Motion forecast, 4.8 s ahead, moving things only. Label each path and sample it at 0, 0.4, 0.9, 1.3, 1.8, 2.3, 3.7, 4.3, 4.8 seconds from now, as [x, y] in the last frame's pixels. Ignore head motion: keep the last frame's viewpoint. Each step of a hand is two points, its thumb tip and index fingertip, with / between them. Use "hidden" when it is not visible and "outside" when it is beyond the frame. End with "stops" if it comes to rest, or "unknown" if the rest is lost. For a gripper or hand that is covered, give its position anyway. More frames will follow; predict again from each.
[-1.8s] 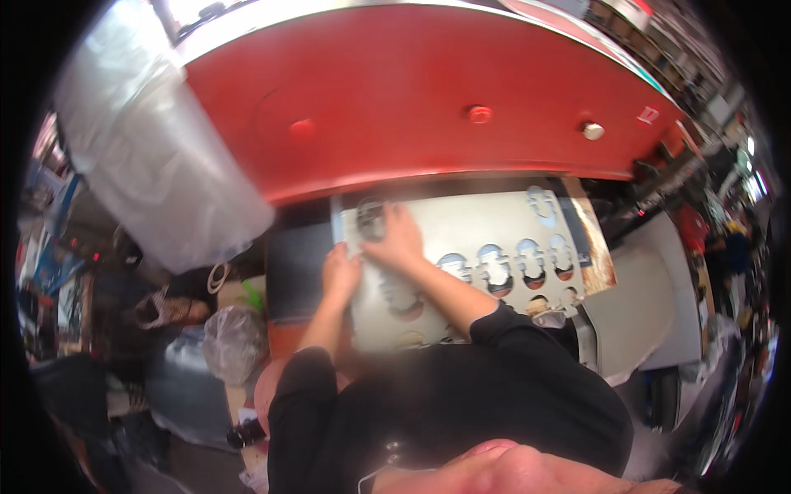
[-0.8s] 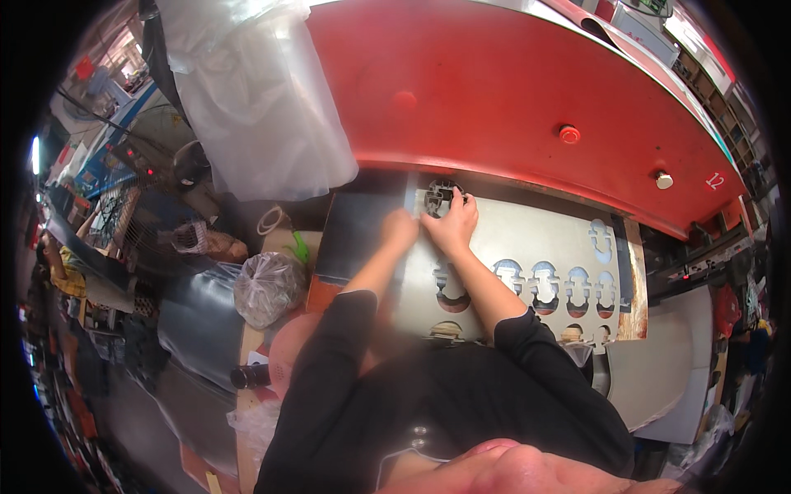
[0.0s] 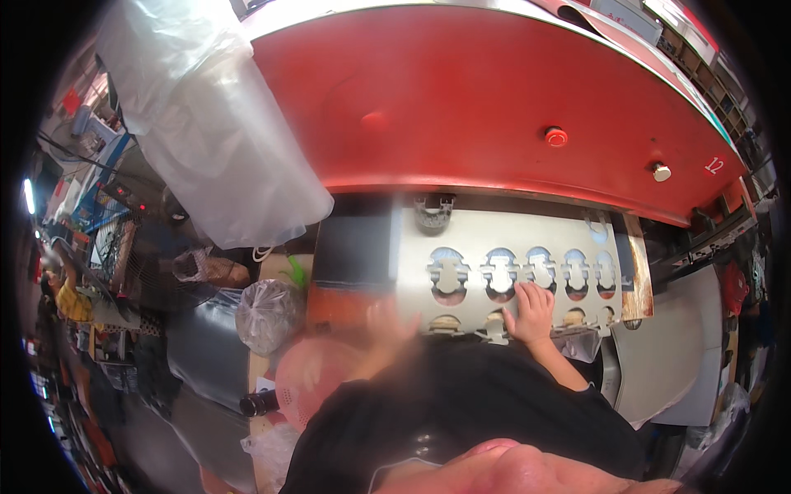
black metal cutting die: [433, 212] hidden hidden hidden hidden [432, 225] [491, 240] [502, 257] [471, 286]
beige sheet with cutouts: [507, 266] [507, 220] [507, 216] [509, 215] [508, 233] [512, 295] stops
sliding press tray with dark cutting board: [480, 266] [478, 228] [484, 225] [483, 225] [481, 242] [484, 281] stops
beige U-shaped cut piece: hidden hidden hidden hidden hidden hidden [456, 251] [466, 265] [443, 284]
left hand: [419, 313]/[395, 294] [419, 246]/[397, 233] [419, 237]/[396, 226] [417, 234]/[399, 228] [413, 272]/[398, 268] [407, 251]/[399, 252] [410, 260]/[406, 265] [415, 259]/[396, 249] [438, 269]/[440, 269]
right hand: [509, 311]/[520, 287] [646, 164]/[643, 173] [609, 183]/[609, 189] [500, 241]/[506, 240] [504, 254]/[508, 251] [414, 241]/[441, 207] [497, 219]/[483, 223] [510, 240]/[494, 241] [471, 273]/[462, 254]

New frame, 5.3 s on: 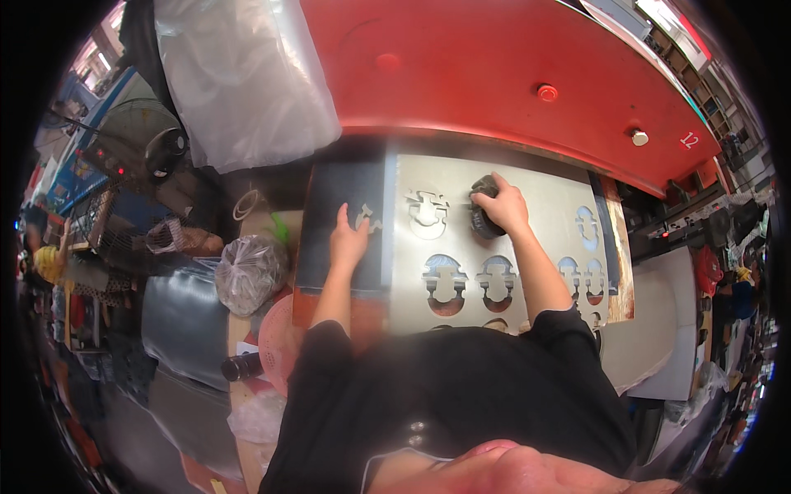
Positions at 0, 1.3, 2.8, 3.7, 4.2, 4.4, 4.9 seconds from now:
black metal cutting die: [488, 206] [479, 204] [478, 206] [474, 178] hidden hidden hidden
beige sheet with cutouts: [499, 251] [499, 251] [499, 251] [496, 232] [491, 185] [494, 179] [492, 177]
sliding press tray with dark cutting board: [470, 247] [470, 247] [470, 247] [466, 232] [466, 192] [466, 186] [467, 184]
beige U-shaped cut piece: [367, 220] [377, 204] stops
left hand: [365, 222]/[348, 209] [387, 268]/[380, 262] [390, 268]/[383, 262] [393, 271]/[384, 267] [413, 203]/[385, 182] [411, 200]/[382, 179] [410, 200]/[383, 176]
right hand: [477, 196]/[496, 173] [468, 196]/[488, 171] [466, 200]/[486, 173] [496, 276]/[505, 258] [600, 141]/[597, 150] [617, 133]/[613, 139] [611, 149]/[607, 163]

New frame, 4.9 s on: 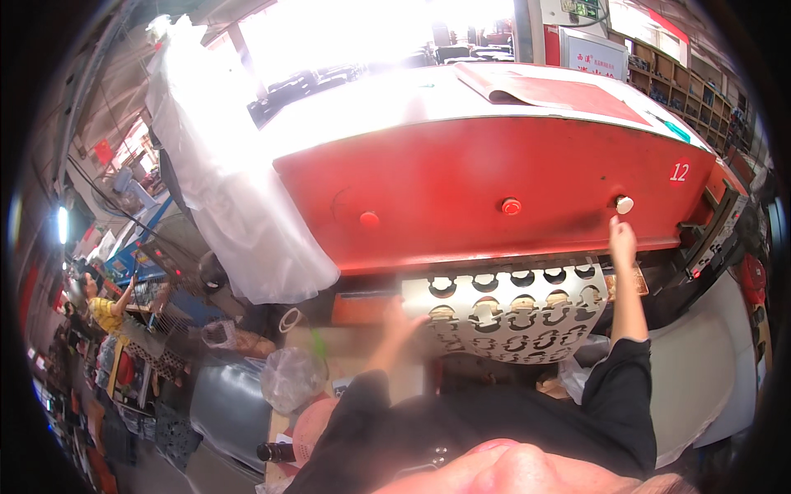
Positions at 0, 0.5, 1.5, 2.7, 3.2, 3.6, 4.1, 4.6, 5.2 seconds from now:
black metal cutting die: hidden hidden [467, 311] [515, 300] [502, 314] [485, 317] [445, 331] [501, 304] [489, 307]
beige sheet with cutouts: [501, 284] [503, 285] [505, 353] stops
sliding press tray with dark cutting board: [486, 293] [490, 294] [483, 353] stops
beige U-shaped cut piece: hidden hidden hidden [501, 282] [486, 298] [462, 306] [422, 326] [365, 330] [355, 327]
left hand: [426, 317]/[400, 298] [415, 298]/[398, 296] [472, 357]/[450, 309] [473, 352]/[451, 310] [479, 288]/[475, 284] [466, 285]/[468, 290] [445, 321]/[448, 311] [375, 327]/[367, 314] [390, 342]/[376, 325]
right hand: [609, 219]/[610, 234] [514, 293]/[524, 290] [454, 323]/[474, 292] [548, 287]/[529, 283] [532, 306]/[520, 301] [514, 320]/[508, 295] [493, 334]/[491, 300] [516, 306]/[531, 273] [508, 320]/[520, 287]

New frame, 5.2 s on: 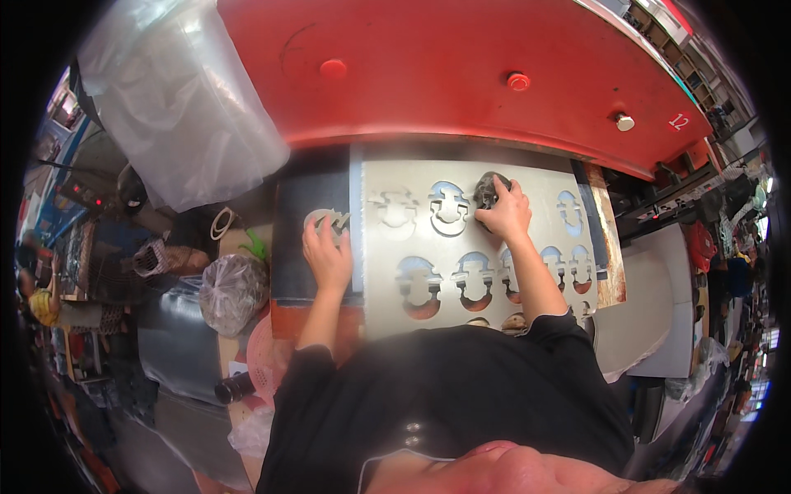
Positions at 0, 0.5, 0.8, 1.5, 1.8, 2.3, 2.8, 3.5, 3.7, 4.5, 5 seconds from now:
black metal cutting die: [492, 198] [520, 174] [520, 174] hidden hidden hidden [510, 178] [507, 207] [518, 200] [532, 193] [553, 207]
beige sheet with cutouts: [477, 251] [476, 241] [478, 213] [473, 177] [475, 177] [476, 182] [484, 244] stops
sliding press tray with dark cutting board: [449, 251] [453, 242] [455, 217] [455, 188] [460, 190] [460, 194] [460, 246] stops
beige U-shaped cut piece: hidden hidden hidden hidden hidden hidden hidden hidden hidden [508, 198] [532, 186]
left hand: [347, 236]/[329, 216] [373, 305]/[354, 286] [368, 258]/[351, 245] [365, 185]/[349, 183] [364, 186]/[348, 185] [366, 194]/[348, 192] [435, 230]/[427, 202] [477, 251]/[467, 200] [476, 250]/[467, 201] [477, 245]/[466, 198] [491, 230]/[481, 203]
right hand: [483, 213]/[496, 179] [490, 287]/[502, 268] [480, 253]/[488, 237] [572, 141]/[570, 144] [470, 198]/[482, 184] [470, 210]/[487, 188] [489, 192]/[516, 173] [484, 206]/[502, 179] [502, 194]/[510, 177] [538, 181]/[528, 180] [552, 208]/[539, 191]

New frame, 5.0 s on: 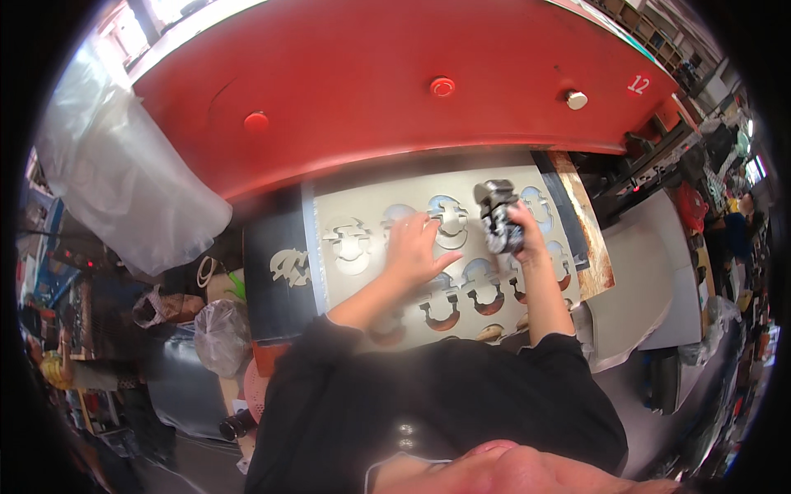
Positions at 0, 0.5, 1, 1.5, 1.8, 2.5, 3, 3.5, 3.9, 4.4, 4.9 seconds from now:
black metal cutting die: [501, 216] [466, 255] [489, 206] [485, 205] [486, 206] [493, 206] [493, 206] [493, 206] [493, 206] [493, 206] [498, 238]
beige sheet with cutouts: [442, 266] [442, 266] [442, 266] [442, 266] [442, 266] [449, 267] [434, 205] [443, 201] [436, 204] [454, 277] [454, 277]
sliding press tray with dark cutting board: [421, 267] [421, 267] [421, 267] [421, 267] [421, 267] [430, 267] [415, 214] [430, 210] [427, 214] [433, 279] [433, 279]
beige U-shaped cut piece: [483, 194] [421, 270] [268, 274] stops
left hand: [448, 247]/[436, 221] [397, 264]/[402, 272] [265, 277]/[260, 273] [277, 278]/[252, 274] [278, 276]/[254, 273] [345, 317]/[323, 304] [330, 237]/[309, 230] [328, 228]/[308, 222] [329, 229]/[307, 225] [389, 274]/[372, 253] [481, 286]/[471, 233]
right hand: [509, 212]/[495, 196] [475, 255]/[456, 227] [481, 210]/[501, 180] [478, 212]/[495, 180] [477, 213]/[496, 180] [471, 285]/[487, 268] [581, 118]/[580, 123] [468, 219]/[483, 204] [471, 226]/[487, 207] [500, 234]/[521, 215] [480, 236]/[498, 203]

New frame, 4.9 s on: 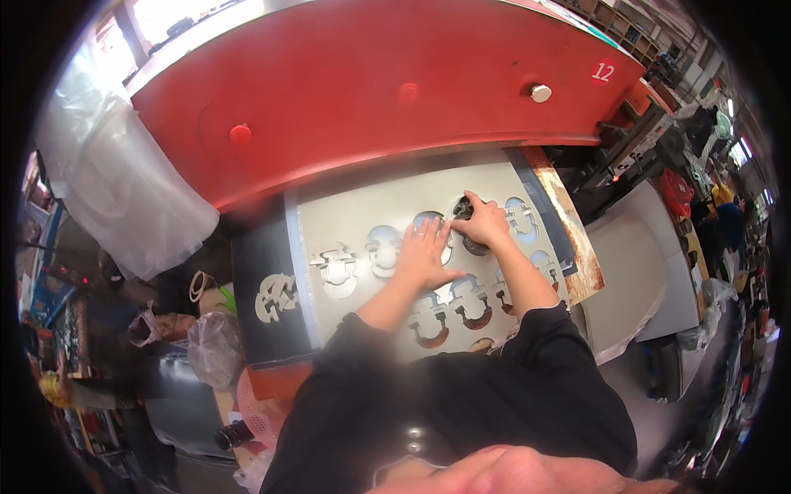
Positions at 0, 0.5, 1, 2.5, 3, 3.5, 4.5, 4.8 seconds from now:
black metal cutting die: [471, 222] [553, 207] [565, 226] [567, 222] [565, 229] stops
beige U-shaped cut piece: hidden [547, 187] [550, 202] [276, 281] [265, 297] stops
left hand: [459, 273]/[445, 222] [456, 271]/[443, 224] [450, 272]/[440, 224] [276, 286]/[278, 284] [261, 297]/[245, 301] [337, 278]/[307, 266] [321, 262]/[313, 249] [322, 258]/[317, 248]
right hand: [455, 225]/[470, 193] [566, 187]/[546, 188] [574, 205]/[551, 202] [572, 203]/[567, 191] [554, 219]/[569, 202] [474, 240]/[477, 214] [342, 249]/[335, 225] [339, 232]/[339, 223]

